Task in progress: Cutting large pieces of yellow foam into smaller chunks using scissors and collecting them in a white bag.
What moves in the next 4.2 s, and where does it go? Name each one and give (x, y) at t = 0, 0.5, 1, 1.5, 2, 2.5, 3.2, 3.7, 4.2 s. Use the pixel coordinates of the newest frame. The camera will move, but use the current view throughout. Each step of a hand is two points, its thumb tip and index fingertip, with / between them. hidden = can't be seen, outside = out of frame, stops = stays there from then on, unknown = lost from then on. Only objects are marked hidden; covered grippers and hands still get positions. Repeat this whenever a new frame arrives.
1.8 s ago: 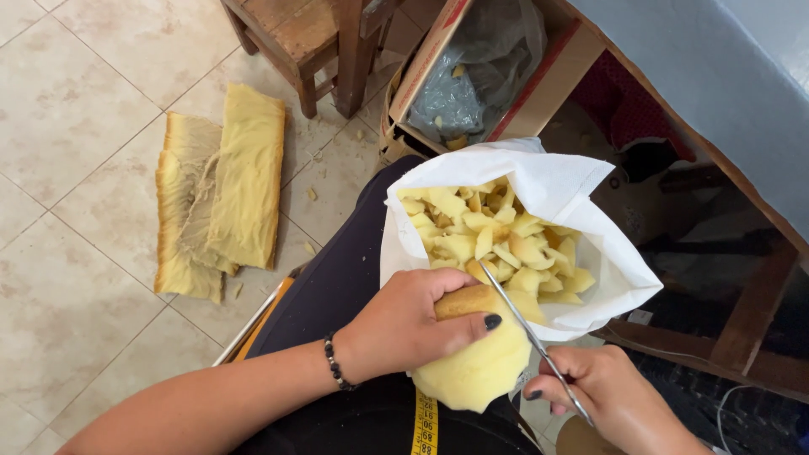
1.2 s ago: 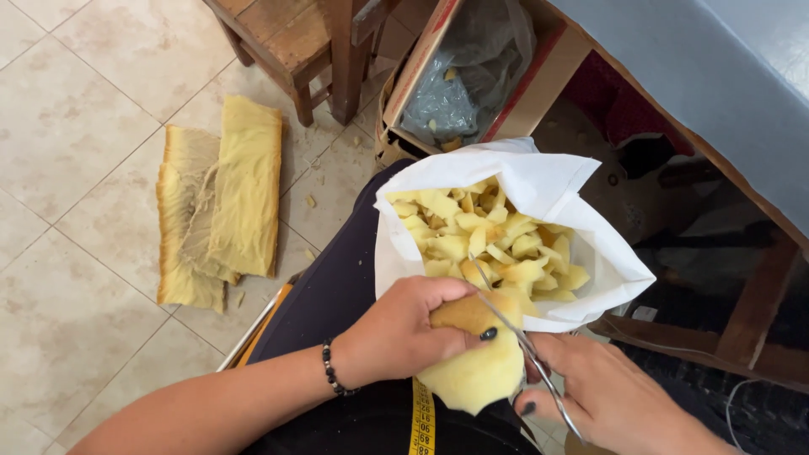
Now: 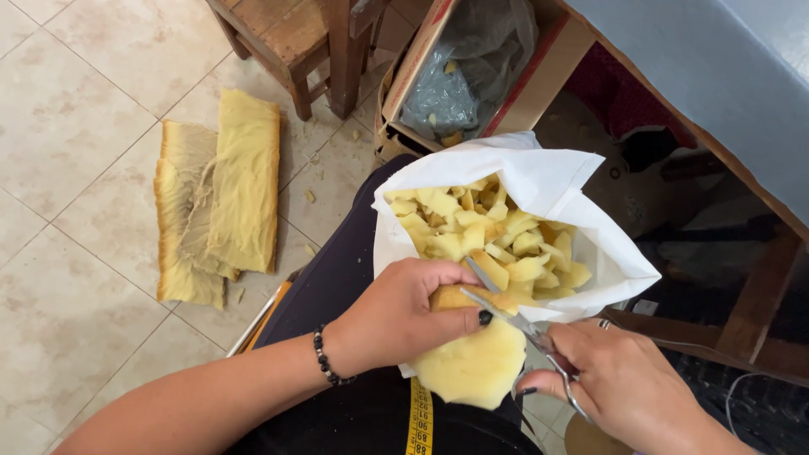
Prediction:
metal scissors: (531, 332) (559, 339) (533, 333) (536, 335) (546, 337) (532, 330) (553, 353) (536, 333) (553, 340)
rounded yellow foam chunk: (471, 349) (464, 318) (473, 330) (468, 325) (468, 331) (476, 327) (459, 315) (477, 320) (463, 329)
left hand: (480, 320)/(491, 297) (472, 327)/(472, 272) (483, 314)/(478, 291) (467, 311)/(478, 262) (472, 315)/(477, 286) (482, 301)/(484, 281) (458, 309)/(472, 270) (478, 313)/(478, 260) (467, 320)/(477, 280)
right hand: (524, 386)/(567, 368) (556, 390)/(571, 385) (522, 377)/(530, 378) (529, 377)/(539, 393) (540, 410)/(572, 368) (520, 373)/(533, 374) (552, 393)/(563, 396) (524, 369)/(525, 387) (547, 398)/(564, 381)

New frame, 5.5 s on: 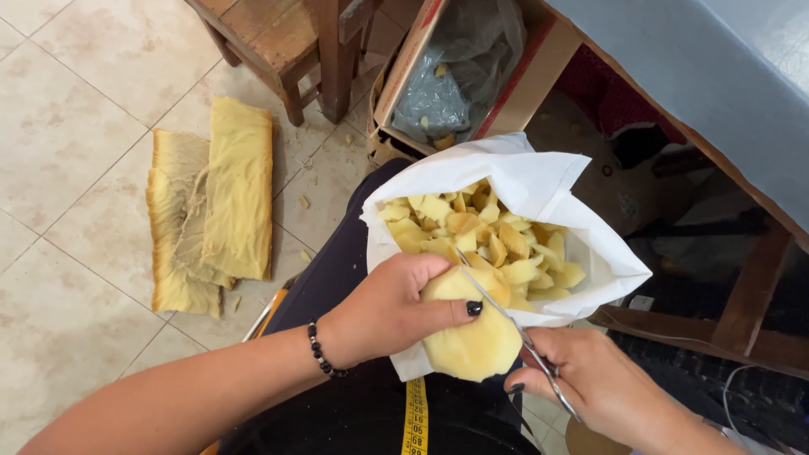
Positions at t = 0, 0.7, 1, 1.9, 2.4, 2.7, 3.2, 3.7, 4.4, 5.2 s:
metal scissors: (522, 335) (552, 336) (523, 333) (521, 341) (538, 325) (527, 340) (537, 326) (524, 338) (548, 338) (538, 328)
rounded yellow foam chunk: (470, 326) (446, 310) (472, 328) (468, 333) (456, 306) (470, 326) (477, 311) (474, 318) (454, 293) (463, 288)
left hand: (474, 312)/(475, 303) (455, 305)/(459, 283) (479, 317)/(480, 310) (487, 334)/(467, 290) (472, 318)/(463, 258) (487, 332)/(476, 294) (495, 321)/(485, 270) (490, 326)/(479, 284) (453, 310)/(459, 250) (470, 296)/(464, 251)
right hand: (506, 380)/(516, 379) (547, 377)/(568, 393) (514, 388)/(540, 372) (516, 399)/(535, 375) (532, 360)/(544, 381) (522, 399)/(537, 359) (532, 365)/(540, 386) (519, 390)/(543, 380) (548, 385)/(562, 390) (537, 373)/(551, 386)

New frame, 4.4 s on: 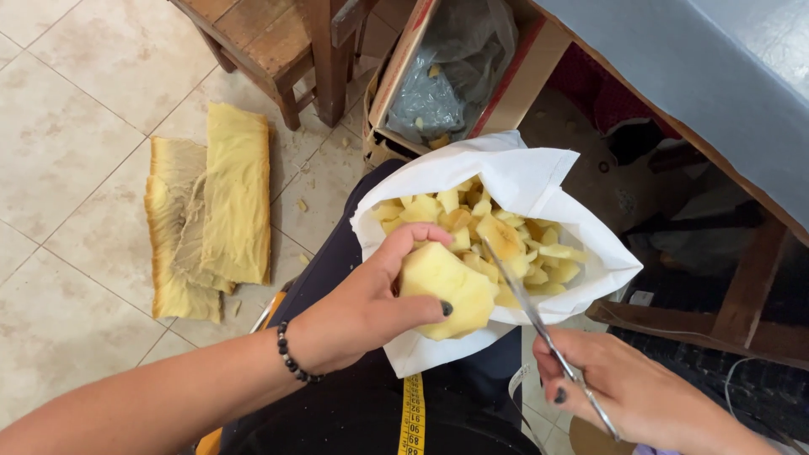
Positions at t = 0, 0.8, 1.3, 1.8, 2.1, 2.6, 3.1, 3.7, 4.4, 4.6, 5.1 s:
metal scissors: (544, 334) (534, 324) (520, 329) (544, 326) (531, 340) (521, 327) (583, 322) (626, 389) (600, 372) (650, 385) (555, 338)
rounded yellow foam chunk: (447, 291) (457, 285) (467, 309) (457, 299) (471, 303) (461, 290) (413, 265) (468, 275) (524, 285) (526, 292) (513, 296)
white bag of foam pieces: (492, 236) (492, 236) (492, 236) (492, 236) (492, 236) (492, 236) (492, 236) (506, 265) (484, 252) stops
left hand: (447, 307)/(452, 248) (463, 293)/(457, 249) (474, 327)/(470, 275) (461, 318)/(452, 269) (471, 310)/(461, 269) (465, 289)/(454, 259) (415, 267)/(435, 232) (512, 288)/(535, 290) (528, 298)/(551, 276) (524, 300)/(550, 252) (508, 315)/(500, 274)
right hand: (543, 380)/(558, 386) (534, 369)/(548, 382) (504, 384)/(541, 357) (549, 367)/(560, 383) (530, 388)/(543, 377) (515, 363)/(516, 379) (568, 374)/(543, 311) (548, 407)/(548, 407) (554, 388)/(560, 352) (599, 422)/(586, 389) (529, 401)/(569, 360)

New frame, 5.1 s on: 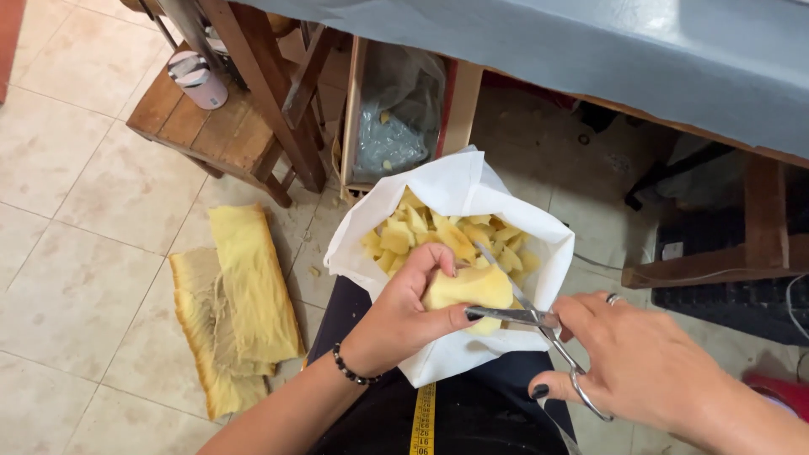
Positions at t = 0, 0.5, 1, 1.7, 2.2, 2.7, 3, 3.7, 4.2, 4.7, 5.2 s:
metal scissors: (541, 320) (528, 328) (555, 316) (535, 326) (530, 306) (525, 315) (554, 313) (526, 321) (562, 311) (528, 311) (556, 300)
rounded yellow foam chunk: (469, 296) (459, 305) (454, 290) (454, 299) (463, 296) (459, 304) (444, 283) (456, 291) (455, 293) (460, 297) (445, 294)
left hand: (471, 314)/(451, 280) (467, 308)/(434, 291) (457, 298)/(428, 280) (458, 299)/(428, 281) (455, 309)/(442, 279) (459, 303)/(421, 288) (438, 293)/(417, 266) (452, 295)/(437, 280) (450, 303)/(433, 274) (460, 301)/(426, 277) (446, 307)/(424, 271)
right hand: (533, 387)/(562, 337) (525, 372)/(567, 360) (548, 357)/(593, 365) (525, 358)/(581, 369) (535, 366)/(580, 322) (521, 352)/(581, 341) (555, 353)/(599, 358) (521, 355)/(558, 372) (552, 351)/(590, 354) (533, 355)/(570, 360) (565, 343)/(602, 351)

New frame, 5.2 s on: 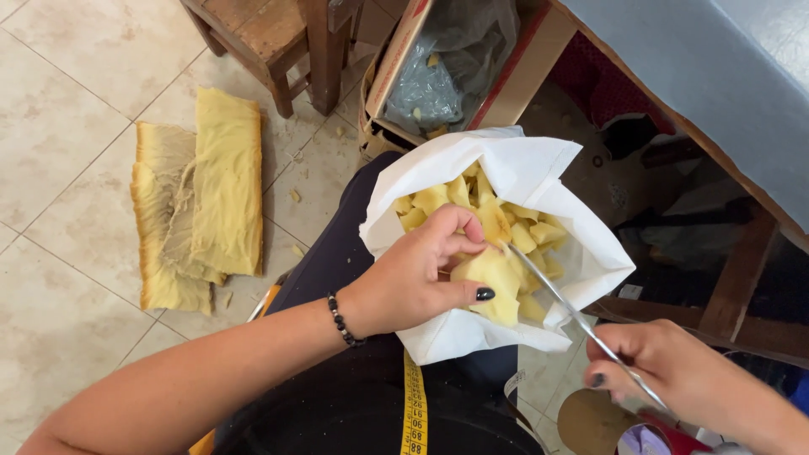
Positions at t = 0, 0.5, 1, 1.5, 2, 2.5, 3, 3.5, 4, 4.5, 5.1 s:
metal scissors: (580, 321) (558, 325) (564, 324) (551, 313) (585, 322) (548, 321) (559, 335) (547, 332) (553, 327) (553, 317) (546, 313)
rounded yellow foam chunk: (489, 283) (513, 292) (500, 292) (506, 279) (500, 282) (501, 285) (513, 289) (502, 288) (509, 289) (503, 291) (511, 288)
left hand: (486, 296)/(473, 250) (504, 303)/(471, 236) (493, 293)/(472, 242) (504, 297)/(494, 268) (492, 291)/(492, 267) (496, 285)/(495, 272) (490, 294)/(494, 273) (489, 287)/(480, 263) (494, 305)/(500, 265) (494, 314)/(495, 268) (500, 297)/(497, 282)
right hand: (576, 366)/(609, 384) (547, 369)/(578, 359) (568, 371)/(597, 393) (535, 361)/(584, 361) (592, 370)/(606, 384) (550, 355)/(543, 378) (559, 385)/(570, 376) (540, 369)/(562, 391) (543, 386)/(578, 359) (545, 357)/(581, 374) (531, 360)/(583, 353)

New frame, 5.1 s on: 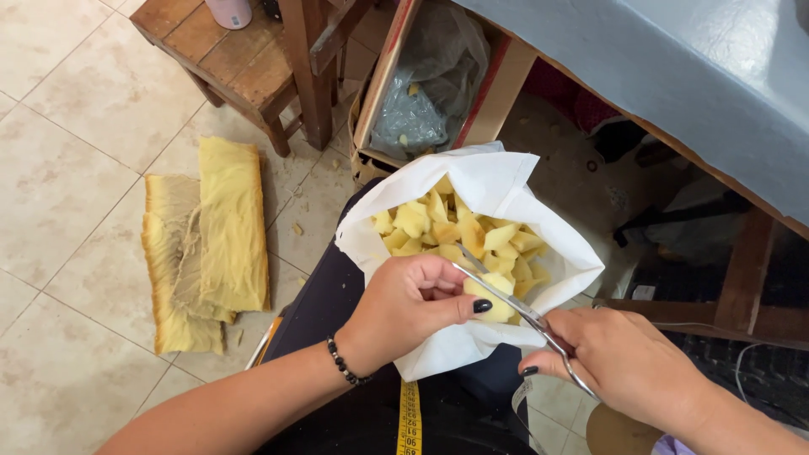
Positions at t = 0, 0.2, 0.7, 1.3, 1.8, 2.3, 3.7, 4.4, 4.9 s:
metal scissors: (533, 320) (530, 316) (528, 324) (539, 325) (533, 335) (543, 324) (548, 336) (530, 327) (594, 320)
rounded yellow foam chunk: (489, 297) (482, 301) (481, 302) (466, 296) (484, 286) (476, 286) (478, 280) (485, 300) hidden
left hand: (479, 307)/(477, 292) (475, 312)/(471, 285) (474, 323)/(482, 302) (458, 305)/(458, 283) (474, 299)/(475, 289) (462, 293)/(470, 289) (461, 289)/(470, 283) (472, 299)/(469, 312) (480, 293)/(472, 284)
right hand: (523, 368)/(574, 356) (533, 367)/(582, 363) (523, 387)/(563, 344) (539, 366)/(584, 373) (517, 381)/(560, 365) (535, 367)/(573, 378) (543, 385)/(567, 367) (524, 371)/(579, 364) (578, 389)/(575, 360)

